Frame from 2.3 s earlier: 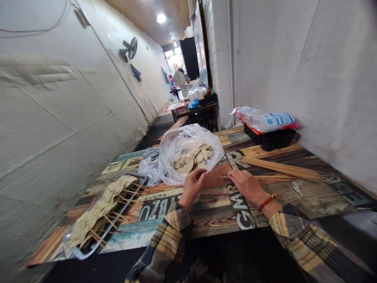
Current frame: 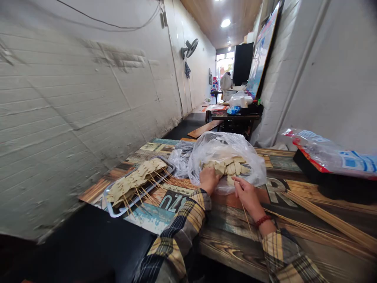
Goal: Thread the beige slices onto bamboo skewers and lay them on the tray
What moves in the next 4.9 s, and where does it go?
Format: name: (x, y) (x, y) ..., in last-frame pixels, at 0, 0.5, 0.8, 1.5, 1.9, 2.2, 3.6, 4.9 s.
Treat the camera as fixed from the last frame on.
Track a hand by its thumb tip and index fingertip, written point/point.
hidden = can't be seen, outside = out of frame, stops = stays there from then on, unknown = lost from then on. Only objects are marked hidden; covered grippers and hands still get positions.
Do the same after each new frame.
bamboo skewer: (243, 208) (242, 204) (239, 205) (231, 206) (233, 205) (233, 205) (233, 203) (231, 200)
beige oval slice: (211, 167) (208, 172) (202, 172) (209, 171) (209, 171) (209, 172) (210, 175) (211, 175)
left hand: (218, 176)/(216, 174) (214, 172)/(211, 171) (209, 172)/(206, 172) (210, 172)/(206, 171) (210, 172)/(207, 171) (210, 174)/(208, 173) (210, 173)/(209, 176) (210, 174)/(209, 178)
right hand: (235, 181)/(230, 178) (229, 186)/(224, 181) unknown

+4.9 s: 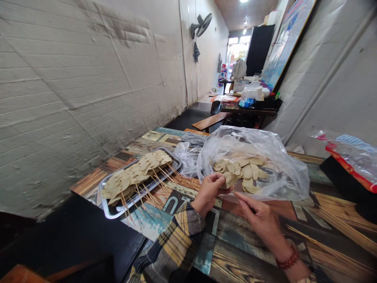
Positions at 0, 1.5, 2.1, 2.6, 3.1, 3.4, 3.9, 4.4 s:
bamboo skewer: (253, 214) (254, 214) (259, 212) (275, 203) (274, 202) (269, 208) (257, 215) (255, 218)
beige oval slice: (228, 180) (229, 178) (241, 184) (260, 174) (257, 175) (249, 181) (236, 191) (233, 194)
beige oval slice: hidden hidden hidden hidden hidden (230, 165) (223, 170) (223, 169)
left hand: (229, 178)/(225, 182) (232, 177)/(229, 181) (241, 182)/(240, 186) (251, 177)/(251, 176) unknown
right hand: (241, 201)/(233, 194) (238, 197)/(233, 201) (245, 193)/(239, 198) (268, 184)/(258, 186) (266, 185)/(256, 184) (259, 190)/(250, 192) (244, 200)/(240, 207) (242, 203)/(237, 208)

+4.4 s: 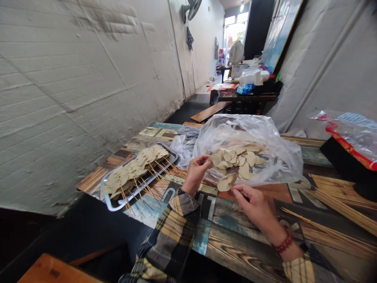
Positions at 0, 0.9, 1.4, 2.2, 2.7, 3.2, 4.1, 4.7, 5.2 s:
beige oval slice: (227, 182) (228, 181) (227, 180) (226, 181) (226, 181) (226, 180) (228, 180) (226, 178) (221, 175)
beige oval slice: (216, 159) (217, 162) (220, 163) (217, 164) (217, 164) (219, 165) (223, 166) (220, 169) (217, 164)
left hand: (214, 162)/(213, 159) (218, 165)/(217, 165) (218, 165)/(216, 164) (215, 164)/(212, 164) (216, 164)/(213, 165) (219, 165)/(215, 166) (222, 167)/(218, 168) (225, 170)/(223, 169) (218, 163)/(217, 165)

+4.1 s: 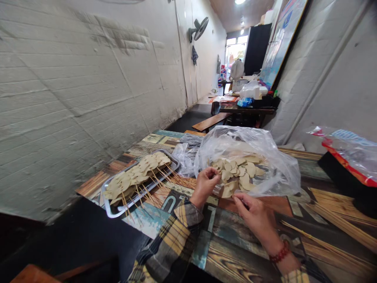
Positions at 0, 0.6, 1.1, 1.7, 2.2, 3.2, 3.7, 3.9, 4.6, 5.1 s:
bamboo skewer: (248, 211) (248, 211) (248, 212) (247, 210) (250, 204) (262, 197) (260, 196) (264, 197) (258, 198) (249, 207)
beige oval slice: (229, 189) (228, 188) (223, 184) (227, 188) (233, 186) (248, 177) (248, 177) (251, 176) (242, 179) (231, 190)
beige oval slice: (224, 175) (222, 179) (219, 173) (225, 178) (230, 177) (246, 168) (244, 168) (247, 168) (239, 171) (228, 180)
left hand: (223, 176)/(220, 177) (226, 179)/(224, 179) (220, 172)/(219, 174) (226, 176)/(225, 180) (227, 177)/(227, 179) (220, 174)/(221, 172) (216, 178)/(217, 171) (216, 178)/(214, 175) (221, 174)/(215, 169) (214, 169)/(211, 167)
right hand: (235, 197)/(231, 201) (234, 196)/(231, 201) (234, 199)/(230, 203) (235, 197)/(231, 201) (239, 192)/(236, 196) (257, 185)/(252, 187) (256, 186)/(250, 188) (259, 185)/(251, 187) (250, 188)/(244, 190) (241, 196)/(235, 198)

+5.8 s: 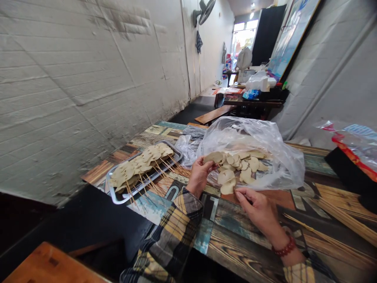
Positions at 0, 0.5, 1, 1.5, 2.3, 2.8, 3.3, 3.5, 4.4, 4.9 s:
beige oval slice: (213, 158) (214, 159) (219, 161) (217, 161) (217, 161) (217, 162) (217, 162) (217, 163) (220, 162) (223, 163)
left hand: (215, 162)/(210, 159) (217, 162)/(213, 161) (221, 164)/(218, 163) (218, 162)/(214, 163) (213, 161)/(212, 163) (214, 162)/(213, 163) (213, 163)/(213, 164) (215, 163)/(214, 164) (217, 163)/(216, 164) (219, 162)/(219, 164)

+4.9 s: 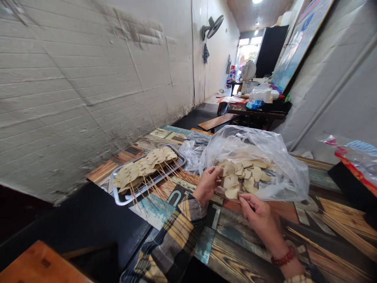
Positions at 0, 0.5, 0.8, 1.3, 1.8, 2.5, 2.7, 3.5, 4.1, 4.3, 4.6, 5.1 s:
beige oval slice: (232, 193) (234, 191) (234, 191) (231, 191) (232, 197) (234, 200) (234, 201) (236, 201) (234, 196) (234, 194) stops
left hand: (223, 169)/(223, 171) (227, 173)/(225, 171) (225, 169)/(227, 170) (228, 172)/(227, 169) (232, 175)/(231, 171) (233, 176)/(232, 174) (233, 176)/(233, 174) (234, 178)/(235, 176) (229, 174)/(230, 173) stops
right hand: (241, 198)/(237, 201) (243, 197)/(238, 198) (243, 198)/(238, 198) (242, 199)/(238, 197) (238, 185)/(239, 176) (237, 185)/(239, 182) (236, 186)/(239, 182) (240, 187)/(241, 178) (258, 226)/(250, 216) (258, 222)/(250, 211) (257, 223)/(249, 209) (256, 222)/(248, 208)

